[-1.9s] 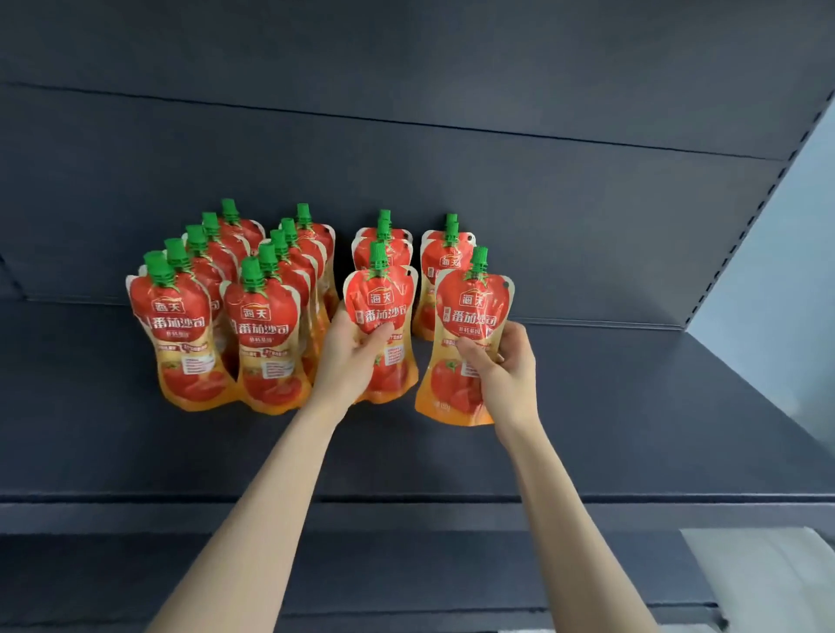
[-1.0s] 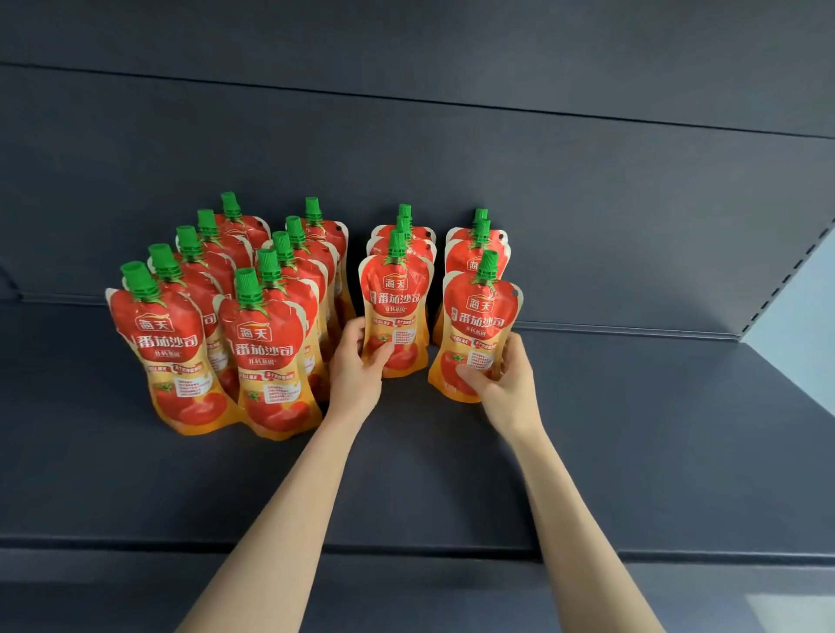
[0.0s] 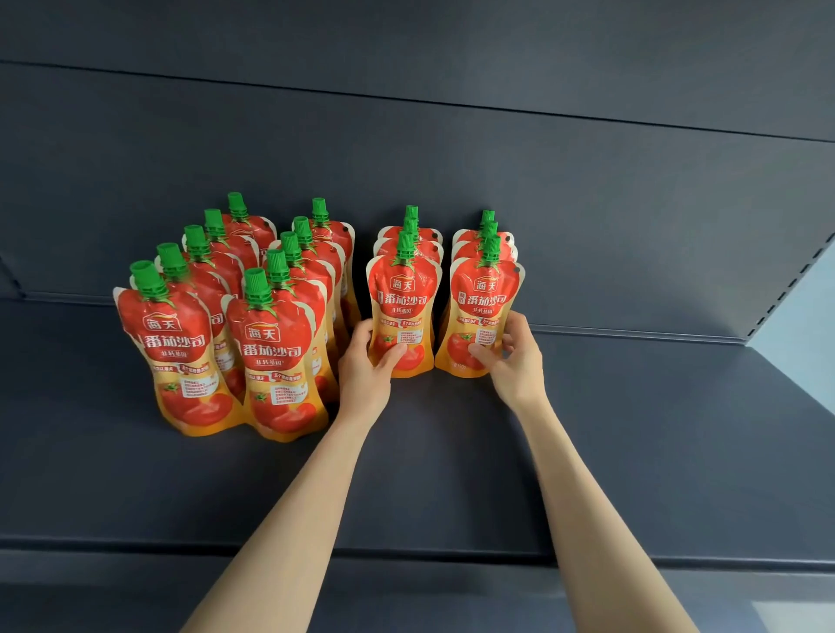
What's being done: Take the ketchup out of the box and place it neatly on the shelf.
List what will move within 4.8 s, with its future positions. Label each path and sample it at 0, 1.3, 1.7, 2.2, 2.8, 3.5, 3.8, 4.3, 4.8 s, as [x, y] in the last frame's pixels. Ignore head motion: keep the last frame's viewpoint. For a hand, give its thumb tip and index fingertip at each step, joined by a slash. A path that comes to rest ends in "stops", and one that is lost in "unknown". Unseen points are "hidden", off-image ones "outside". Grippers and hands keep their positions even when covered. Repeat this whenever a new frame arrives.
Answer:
red ketchup pouch with green cap: [403, 311] [399, 283] stops
red ketchup pouch with green cap: [480, 313] [474, 291] stops
left hand: [404, 339]/[386, 319] [549, 546]/[545, 526] outside outside outside outside outside outside outside
right hand: [471, 342]/[490, 318] [633, 590]/[626, 561] outside outside outside outside outside outside outside

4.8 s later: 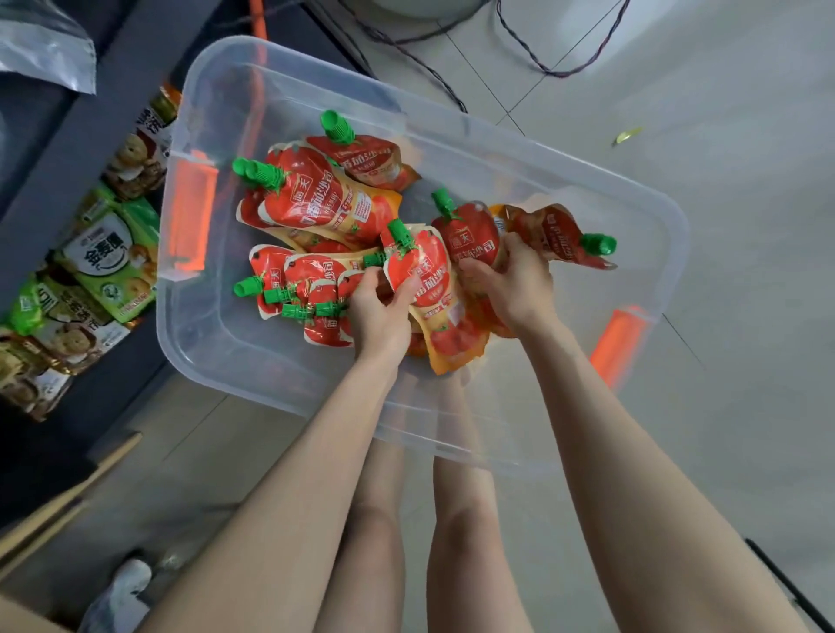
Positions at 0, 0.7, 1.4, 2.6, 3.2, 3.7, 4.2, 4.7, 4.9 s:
red ketchup pouch with green cap: [432, 294] [373, 484] hidden hidden hidden hidden hidden hidden hidden
red ketchup pouch with green cap: [474, 255] [498, 494] hidden hidden hidden hidden hidden hidden hidden
left hand: [417, 270]/[411, 271] [295, 455]/[334, 403] unknown
right hand: [462, 255]/[487, 256] [466, 495]/[461, 443] unknown

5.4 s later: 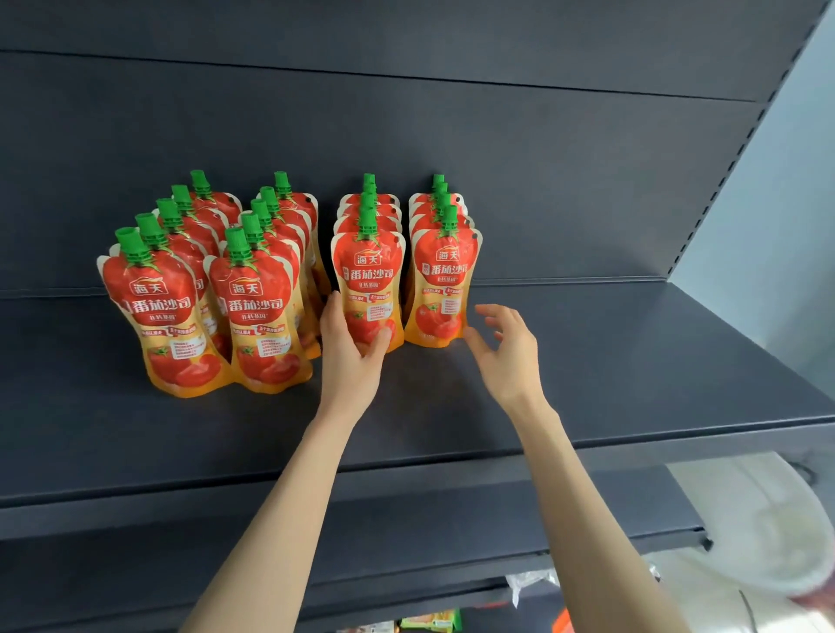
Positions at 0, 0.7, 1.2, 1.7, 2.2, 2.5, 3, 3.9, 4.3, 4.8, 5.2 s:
left hand: [386, 325]/[338, 288] outside outside outside outside outside outside outside outside outside outside
right hand: [464, 324]/[474, 306] outside outside outside outside outside outside outside outside outside outside

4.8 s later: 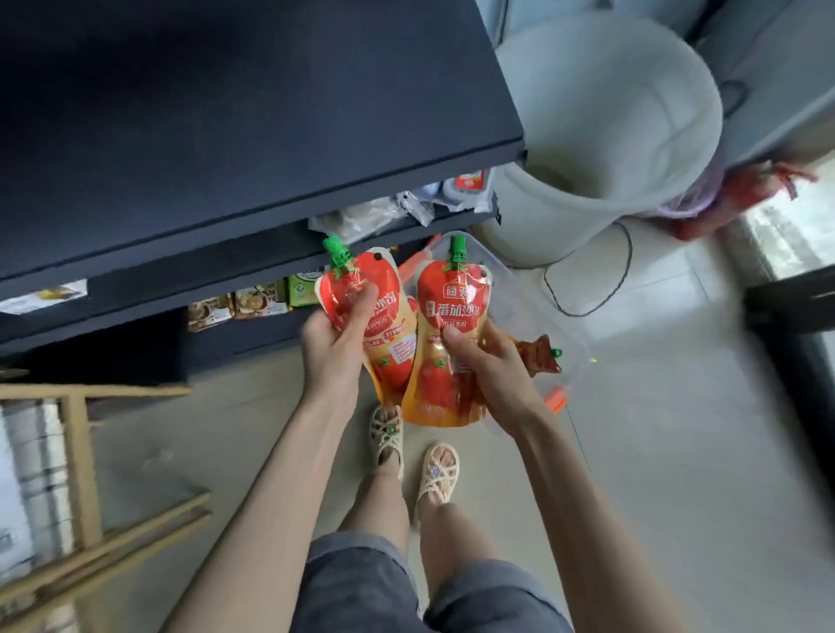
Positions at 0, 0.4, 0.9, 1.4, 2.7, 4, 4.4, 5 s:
red ketchup pouch with green cap: [374, 324] outside outside outside outside outside stops
red ketchup pouch with green cap: [449, 341] [93, 247] outside outside outside outside stops
left hand: [379, 287]/[378, 289] outside unknown
right hand: [445, 329]/[439, 316] [98, 214]/[84, 196] unknown

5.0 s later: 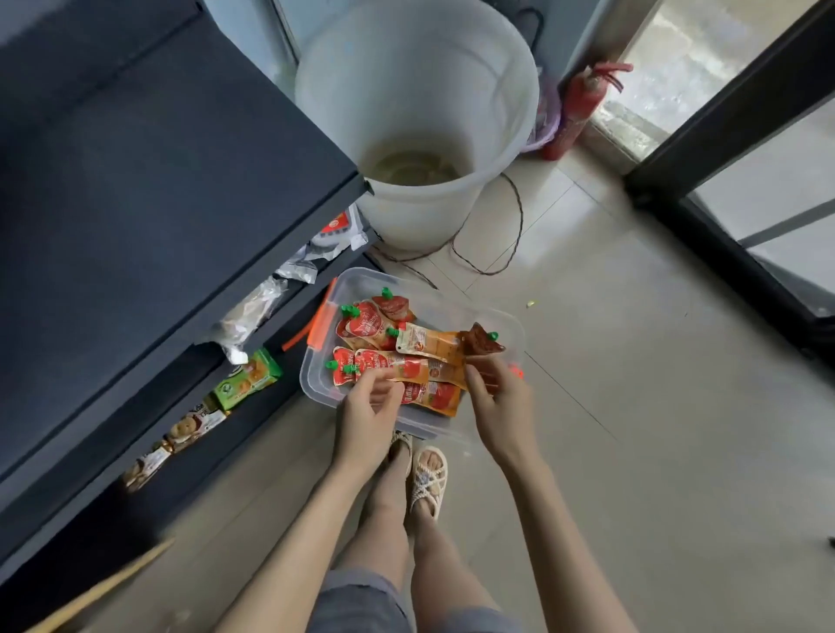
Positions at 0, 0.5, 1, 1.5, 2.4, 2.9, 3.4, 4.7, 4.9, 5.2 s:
red ketchup pouch with green cap: [391, 367] [391, 367] [391, 367] [391, 367] [387, 366] [301, 407] hidden hidden hidden hidden
red ketchup pouch with green cap: [431, 343] [431, 343] [424, 344] [417, 359] [437, 367] [396, 363] hidden hidden hidden hidden
left hand: [401, 385]/[402, 373] [400, 336]/[394, 337] [407, 337]/[410, 341] [394, 350]/[395, 361] [389, 363]/[382, 360] [293, 388]/[305, 390] unknown
right hand: [468, 365]/[459, 363] [439, 334]/[439, 333] [427, 349]/[436, 335] [421, 367]/[422, 366] [431, 364]/[436, 368] [390, 363]/[391, 363] outside unknown

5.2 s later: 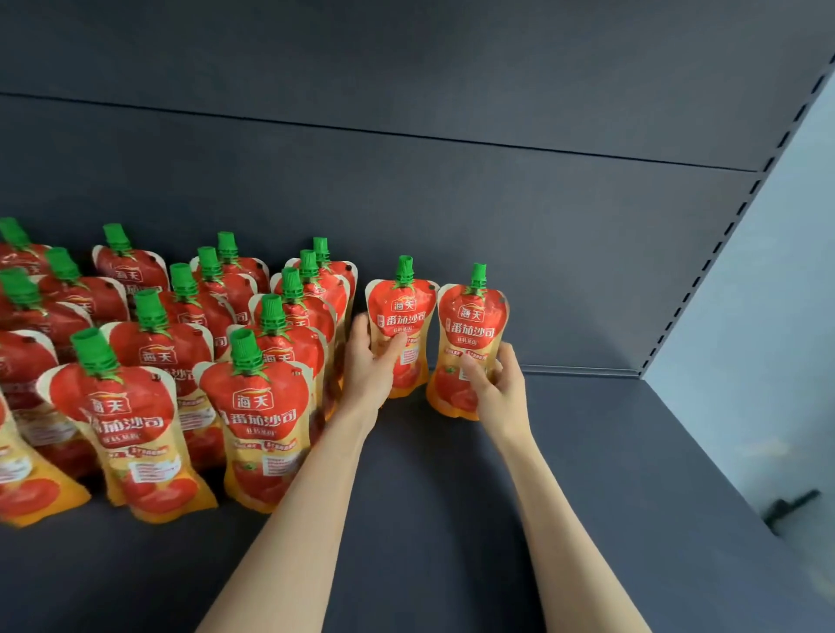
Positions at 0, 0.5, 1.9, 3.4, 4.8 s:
red ketchup pouch with green cap: [399, 334] [400, 329] [402, 320] [411, 456] hidden
red ketchup pouch with green cap: [467, 347] [471, 349] [473, 323] [511, 462] hidden
left hand: [405, 330]/[389, 315] [393, 349]/[377, 335] [389, 343]/[379, 321] outside outside
right hand: [464, 352]/[472, 345] [468, 355]/[475, 345] [469, 350]/[481, 329] outside outside

